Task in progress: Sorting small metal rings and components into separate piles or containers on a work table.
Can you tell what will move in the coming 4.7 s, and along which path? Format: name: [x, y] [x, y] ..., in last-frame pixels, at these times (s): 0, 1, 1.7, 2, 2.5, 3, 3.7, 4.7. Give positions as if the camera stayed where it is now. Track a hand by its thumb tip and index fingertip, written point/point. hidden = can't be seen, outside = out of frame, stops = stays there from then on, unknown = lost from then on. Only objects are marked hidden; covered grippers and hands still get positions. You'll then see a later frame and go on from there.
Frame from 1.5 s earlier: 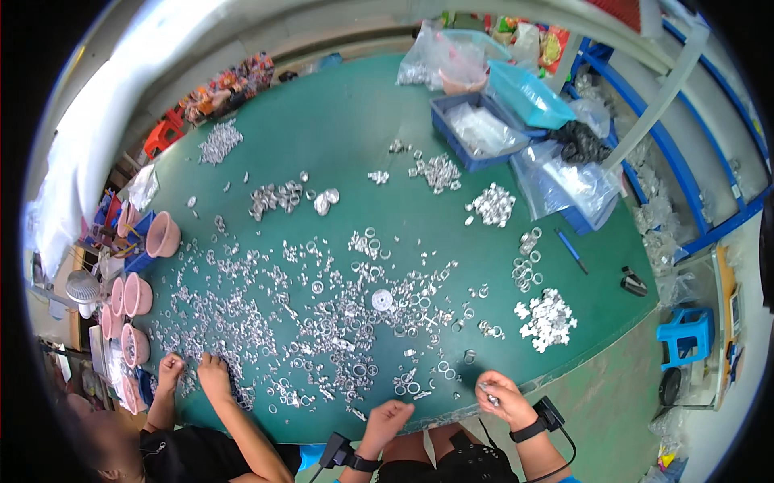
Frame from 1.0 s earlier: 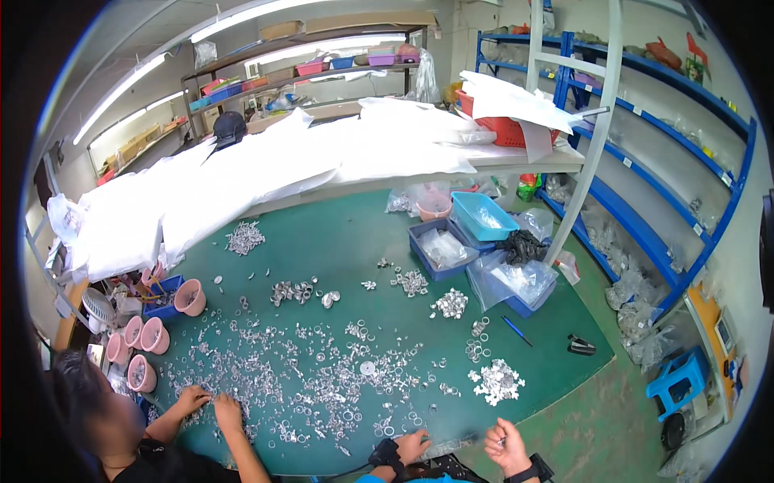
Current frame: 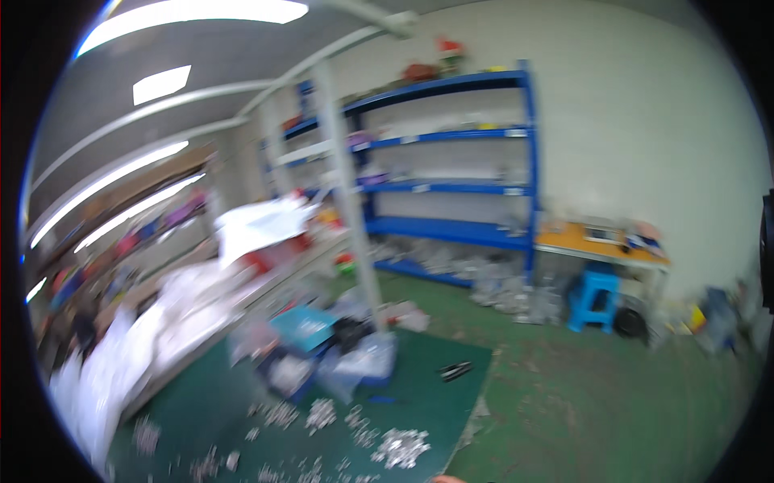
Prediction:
right hand: [434, 476]/outside outside outside outside outside outside [353, 471]/[356, 468] [351, 473]/[346, 471]

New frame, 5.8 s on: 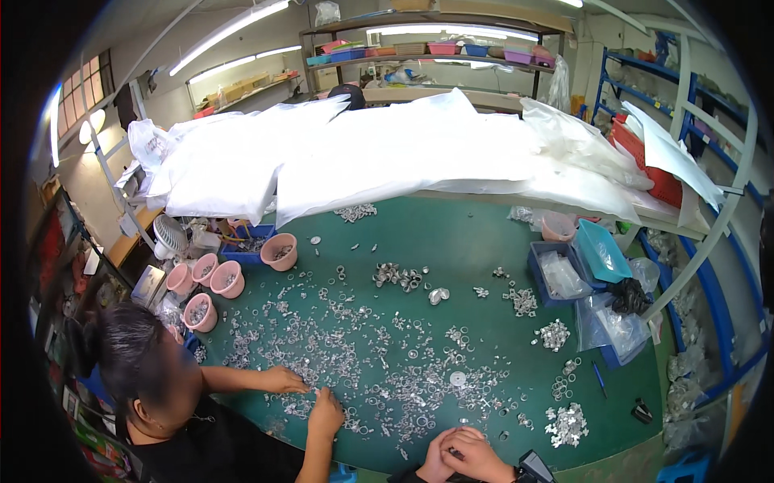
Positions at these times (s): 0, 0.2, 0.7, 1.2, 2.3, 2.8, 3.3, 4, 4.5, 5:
handful of small silver metal components: hidden [436, 447] [434, 467] hidden hidden hidden hidden hidden hidden hidden
left hand: [442, 428]/[453, 428] [436, 427]/[438, 436] [440, 449]/[432, 466] [398, 456]/[400, 471] [388, 460]/[386, 476] [382, 457]/[379, 476] [328, 416]/[325, 411] [314, 418]/[312, 416] [303, 426]/[299, 422] [297, 424]/[293, 419]
right hand: [449, 454]/[451, 449] [447, 449]/[448, 449] [494, 383]/[494, 378] [430, 382]/[430, 379] [421, 372]/[428, 369] [455, 361]/[455, 365] [423, 327]/[426, 329] [390, 338]/[393, 334] [412, 312]/[414, 313] [408, 308]/[407, 309]

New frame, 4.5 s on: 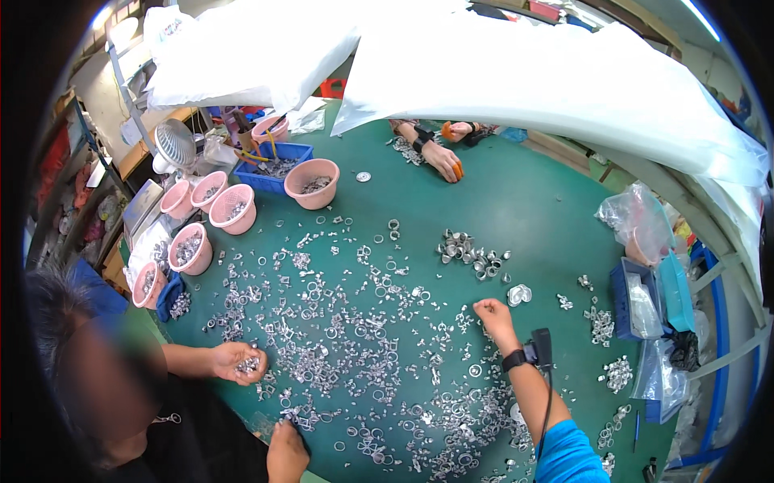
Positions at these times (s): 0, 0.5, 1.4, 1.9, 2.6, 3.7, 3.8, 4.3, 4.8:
handful of small silver metal components: hidden hidden hidden [493, 456] hidden outside outside outside outside
left hand: [302, 437]/[297, 431] [293, 431]/[289, 424] [291, 414]/[292, 405] outside outside [510, 364]/[513, 355] [507, 364]/[507, 358] [521, 360]/[522, 357] [538, 373]/[542, 374]
right hand: [476, 305]/[477, 307] [475, 302]/[473, 302] [426, 309]/[430, 304] [504, 443]/[501, 446] [501, 482]/[490, 481] outside outside [559, 471]/outside [555, 472]/outside

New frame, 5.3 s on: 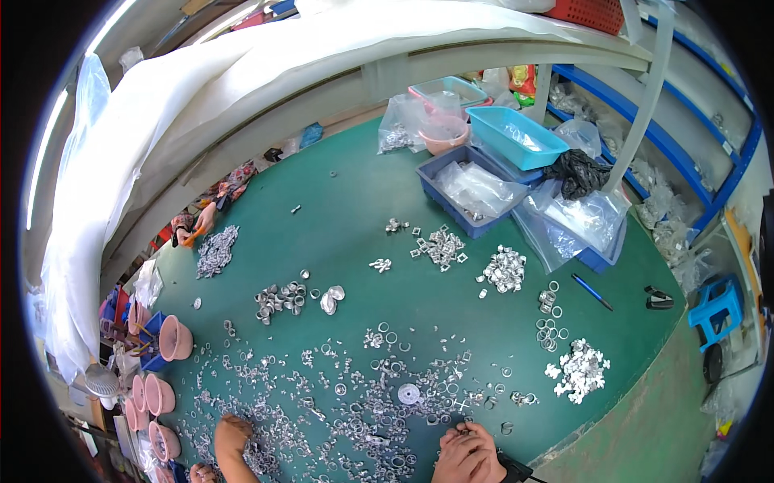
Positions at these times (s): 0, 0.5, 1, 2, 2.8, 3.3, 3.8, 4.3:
handful of small silver metal components: [503, 440] [496, 440] [493, 437] [484, 441] [506, 434] [502, 437] [491, 441] [500, 440]
left hand: [484, 456]/[483, 449] [419, 384]/[420, 377] [427, 377]/[421, 370] [481, 438]/[483, 426] [470, 402]/[468, 397] [467, 406]/[465, 401] [452, 417]/[449, 411] [474, 422]/[467, 414]
right hand: [472, 429]/[465, 435] [495, 421]/[498, 433] [493, 420]/[490, 429] [484, 419]/[473, 422] [509, 415]/[504, 422] [503, 419]/[498, 426] [491, 424]/[487, 430] [503, 419]/[498, 425]

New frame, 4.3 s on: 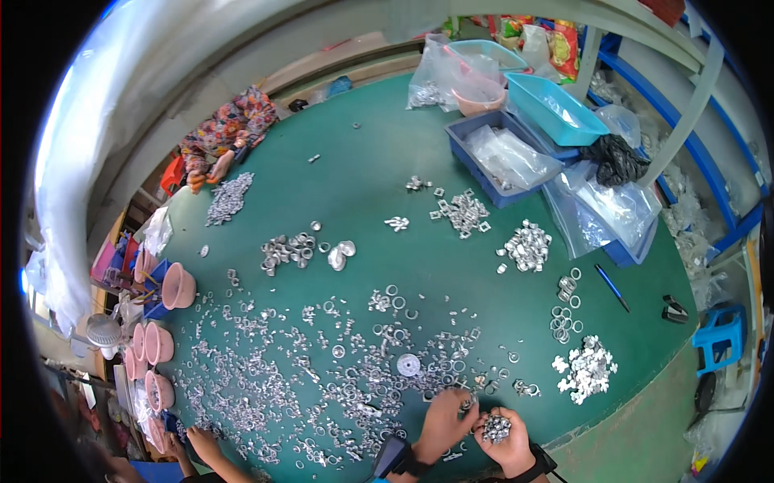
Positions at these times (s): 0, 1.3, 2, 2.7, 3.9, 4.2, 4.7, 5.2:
handful of small silver metal components: [496, 429] [461, 440] [454, 446] [456, 438] [444, 454] [445, 457] [439, 457] [447, 455]
left hand: [473, 405]/[467, 396] [357, 408]/[350, 403] [378, 395]/[373, 389] [338, 400]/[333, 397] [360, 438]/[357, 432] [353, 444]/[353, 441] [351, 467]/[349, 466] [357, 459]/[354, 458]
right hand: [503, 407]/[497, 412] [464, 421]/[458, 426] [457, 426]/[451, 431] [459, 418]/[453, 424] [445, 435]/[438, 441] [447, 438]/[440, 444] [440, 438]/[434, 443] [449, 434]/[442, 441]

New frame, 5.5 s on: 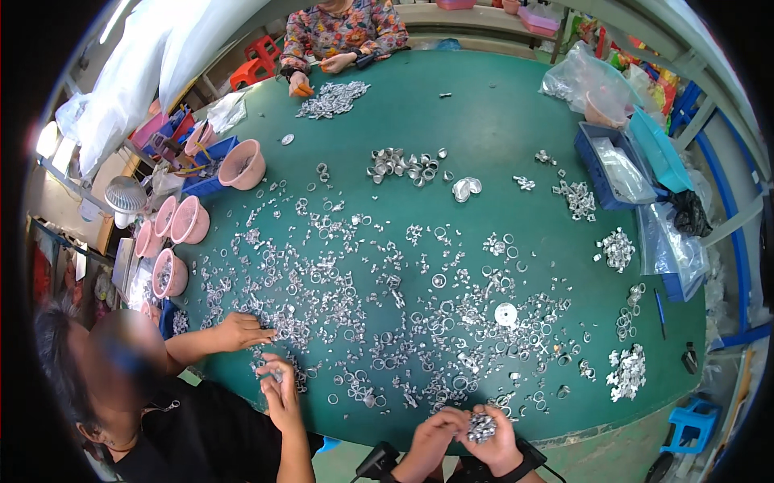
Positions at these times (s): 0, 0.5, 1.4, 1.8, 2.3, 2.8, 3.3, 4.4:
handful of small silver metal components: [481, 427] [500, 421] [525, 426] [505, 425] [516, 439] [508, 453] [560, 456] [635, 382]
left hand: [455, 426]/[460, 427] [493, 442]/[498, 438] [439, 403]/[435, 396] [496, 428]/[496, 416] [507, 455]/[516, 441] [490, 453]/[499, 436] [535, 456]/[539, 434] [586, 428]/[584, 418]
right hand: [491, 406]/[483, 411] [506, 400]/[498, 407] [533, 407]/[529, 413] [512, 404]/[505, 410] [517, 418]/[511, 426] [517, 427]/[512, 438] [576, 433]/[570, 440] [641, 361]/[640, 368]

